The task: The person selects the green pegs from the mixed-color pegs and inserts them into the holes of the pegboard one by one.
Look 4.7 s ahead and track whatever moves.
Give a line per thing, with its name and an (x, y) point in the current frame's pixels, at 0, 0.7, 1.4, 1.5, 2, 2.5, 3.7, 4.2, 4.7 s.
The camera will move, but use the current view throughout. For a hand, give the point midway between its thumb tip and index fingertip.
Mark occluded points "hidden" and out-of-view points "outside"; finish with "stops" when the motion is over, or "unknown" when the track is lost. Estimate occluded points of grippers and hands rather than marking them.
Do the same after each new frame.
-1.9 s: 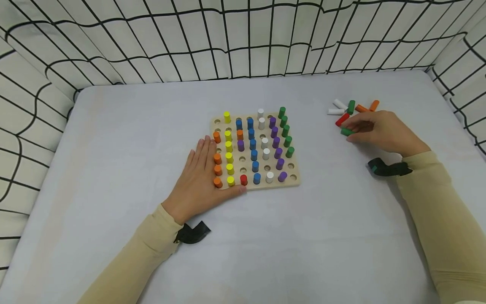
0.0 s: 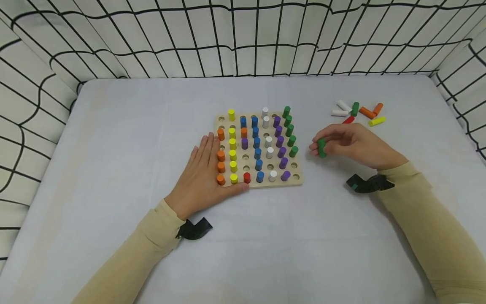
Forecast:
green peg: (322, 148) (307, 159) (300, 160) (300, 161) (298, 162) stops
right hand: (309, 146) (295, 159) (288, 162) (288, 162) (286, 164) (285, 164) (318, 125) (344, 105) (347, 102)

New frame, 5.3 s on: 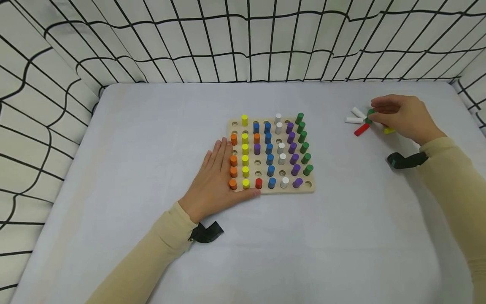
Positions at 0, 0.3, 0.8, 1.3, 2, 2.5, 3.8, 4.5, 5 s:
green peg: (370, 116) (369, 115) (370, 115) (371, 115) (370, 114) (370, 114) (375, 118) (359, 137) (340, 156)
right hand: (359, 110) (359, 111) (358, 112) (357, 113) (356, 113) (355, 115) (359, 118) (345, 132) (327, 152)

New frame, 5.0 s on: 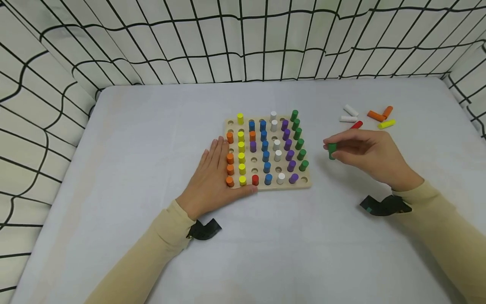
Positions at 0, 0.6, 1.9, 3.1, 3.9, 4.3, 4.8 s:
green peg: (332, 150) (321, 165) (308, 175) stops
right hand: (321, 148) (309, 164) (299, 175) (296, 178) (309, 165) (314, 159) (319, 152)

